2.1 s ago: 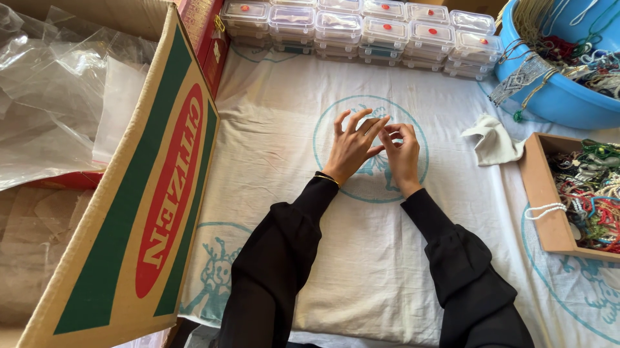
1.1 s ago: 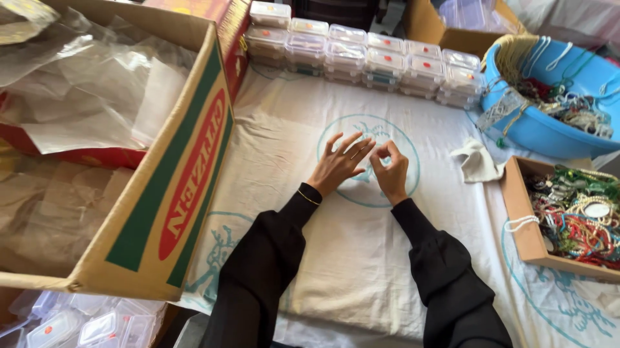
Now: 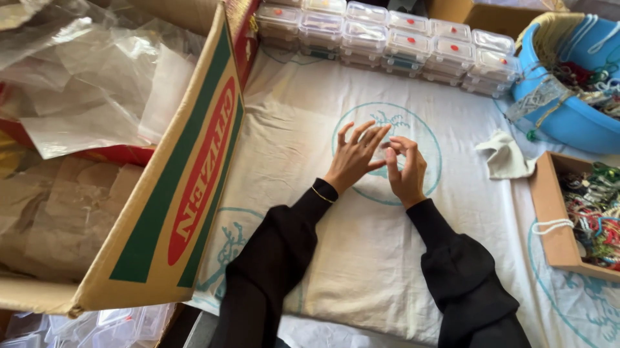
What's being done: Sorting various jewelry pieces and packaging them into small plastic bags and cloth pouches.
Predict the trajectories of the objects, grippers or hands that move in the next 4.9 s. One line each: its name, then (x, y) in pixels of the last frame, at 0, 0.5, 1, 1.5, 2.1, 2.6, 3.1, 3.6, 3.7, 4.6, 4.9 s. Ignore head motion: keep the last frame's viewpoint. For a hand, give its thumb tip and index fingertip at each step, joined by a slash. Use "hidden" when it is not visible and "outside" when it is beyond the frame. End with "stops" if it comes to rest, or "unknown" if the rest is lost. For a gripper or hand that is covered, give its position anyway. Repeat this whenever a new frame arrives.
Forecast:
small clear plastic bag with jewelry: (384, 148) (375, 143) (374, 145) (370, 143) (379, 151) (388, 151) (387, 150) (382, 151) (382, 150) (375, 143) (376, 145)
left hand: (388, 159)/(388, 124) (384, 156)/(377, 119) (379, 159)/(377, 122) (381, 149)/(374, 116) (380, 166)/(380, 123) (381, 170)/(381, 130) (383, 171)/(385, 129) (379, 170)/(386, 129) (380, 169)/(386, 128) (384, 162)/(379, 119) (383, 165)/(383, 123)
right hand: (389, 148)/(396, 137) (376, 164)/(390, 126) (379, 155)/(388, 127) (378, 151)/(381, 138) (387, 164)/(383, 156) (398, 154)/(394, 143) (393, 149)/(392, 139) (383, 152)/(388, 143) (382, 152)/(389, 144) (390, 145)/(390, 139) (388, 146)/(390, 135)

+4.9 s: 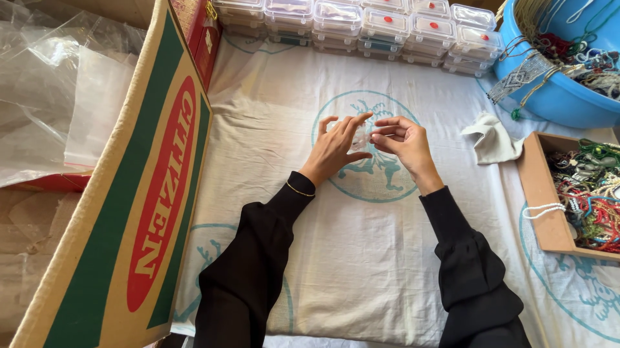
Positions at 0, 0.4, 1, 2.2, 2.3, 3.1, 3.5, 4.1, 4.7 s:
small clear plastic bag with jewelry: (362, 136) (356, 137) (351, 131) (370, 128) (372, 128) (370, 137) (370, 131) (377, 128) (377, 129)
left hand: (371, 157)/(369, 112) (374, 156)/(365, 109) (373, 132)/(339, 98) (367, 131)/(363, 129) (365, 132)/(362, 129) (350, 123)/(357, 114) (359, 124)/(355, 106) (377, 142)/(375, 115) (371, 126)/(365, 121)
right hand: (375, 136)/(376, 124) (388, 127)/(389, 122) (357, 148)/(366, 133) (374, 130)/(376, 128) (375, 132)/(376, 130) (383, 134)/(379, 133) (388, 127)/(380, 121) (387, 121)/(390, 112) (386, 126)/(384, 126)

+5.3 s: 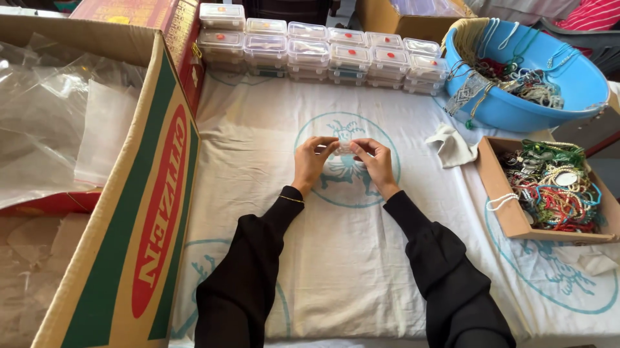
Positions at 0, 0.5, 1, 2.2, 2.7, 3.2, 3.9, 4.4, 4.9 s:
right hand: (353, 144)/(351, 142) (355, 146)/(354, 141) (357, 146)/(355, 142) (350, 145)/(350, 143) (350, 139)/(348, 136) (356, 140)/(354, 132) (347, 147)/(348, 129) (343, 158)/(358, 127) (430, 133)/(445, 107)

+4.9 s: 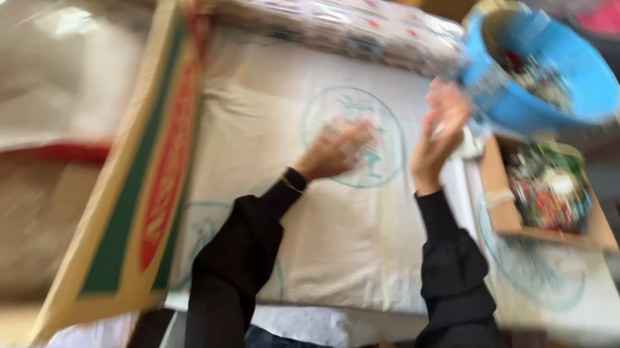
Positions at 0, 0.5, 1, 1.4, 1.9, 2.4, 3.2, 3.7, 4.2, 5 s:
beige cloth pouch: hidden hidden hidden (120, 189) (34, 80) (69, 80) (323, 106) (306, 116) (312, 110) (306, 107)
left hand: (361, 165)/(369, 139) outside (51, 210)/(53, 194) (114, 206)/(102, 199) outside (53, 64)/(19, 39) (308, 103)/(293, 83) (313, 118)/(293, 99) (312, 121)/(293, 102) (315, 122)/(312, 118)
right hand: (421, 121)/(438, 95) (332, 153)/(345, 126) (333, 152)/(345, 122) (335, 153)/(344, 124) (330, 157)/(339, 129) (331, 157)/(338, 130) (359, 134)/(365, 120) (328, 118)/(326, 111) (321, 122)/(318, 115) (318, 121)/(318, 111)

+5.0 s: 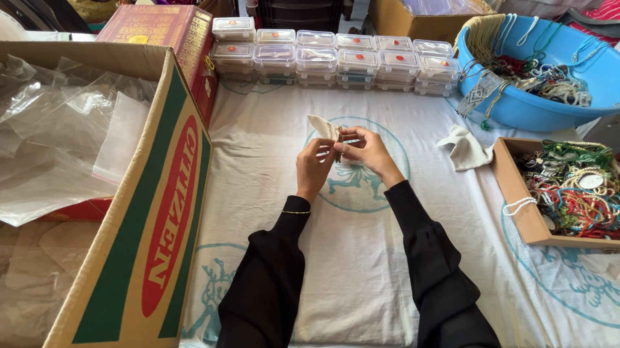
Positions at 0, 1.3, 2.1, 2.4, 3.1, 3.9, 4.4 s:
small clear plastic bag with jewelry: (349, 161) (349, 161) (352, 158) (355, 157) (353, 144) (357, 138) (362, 131)
beige cloth pouch: (326, 131) (337, 144) (333, 142) (335, 141) (333, 143) (340, 138) (344, 135)
left hand: (336, 145)/(333, 141) (347, 161)/(330, 122) (351, 153)/(322, 120) (352, 153)/(325, 119) (354, 162)/(328, 122) (364, 171)/(340, 128) (350, 152)/(336, 135)
right hand: (339, 144)/(339, 134) (349, 135)/(347, 131) (346, 159)/(346, 142) (353, 161)/(353, 147) (353, 143)/(353, 135) (356, 138)/(363, 132) (355, 137)/(358, 116)

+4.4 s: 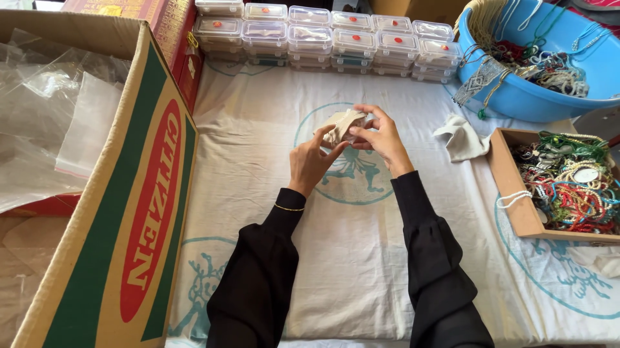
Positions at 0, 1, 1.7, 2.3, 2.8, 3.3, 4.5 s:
beige cloth pouch: (341, 127) (338, 125) (337, 126) (340, 128) (347, 127) (344, 143) (349, 143)
left hand: (347, 145)/(332, 127) (333, 134)/(332, 119) (329, 136)/(330, 126) (325, 127)/(334, 120) (330, 121)/(338, 121) (329, 128)/(332, 114) (350, 128)/(352, 118)
right hand: (352, 129)/(356, 106) (349, 135)/(347, 122) (350, 135)/(346, 124) (352, 127)/(351, 122) (365, 123)/(364, 117) (363, 127)/(366, 126) (347, 142)/(361, 122)

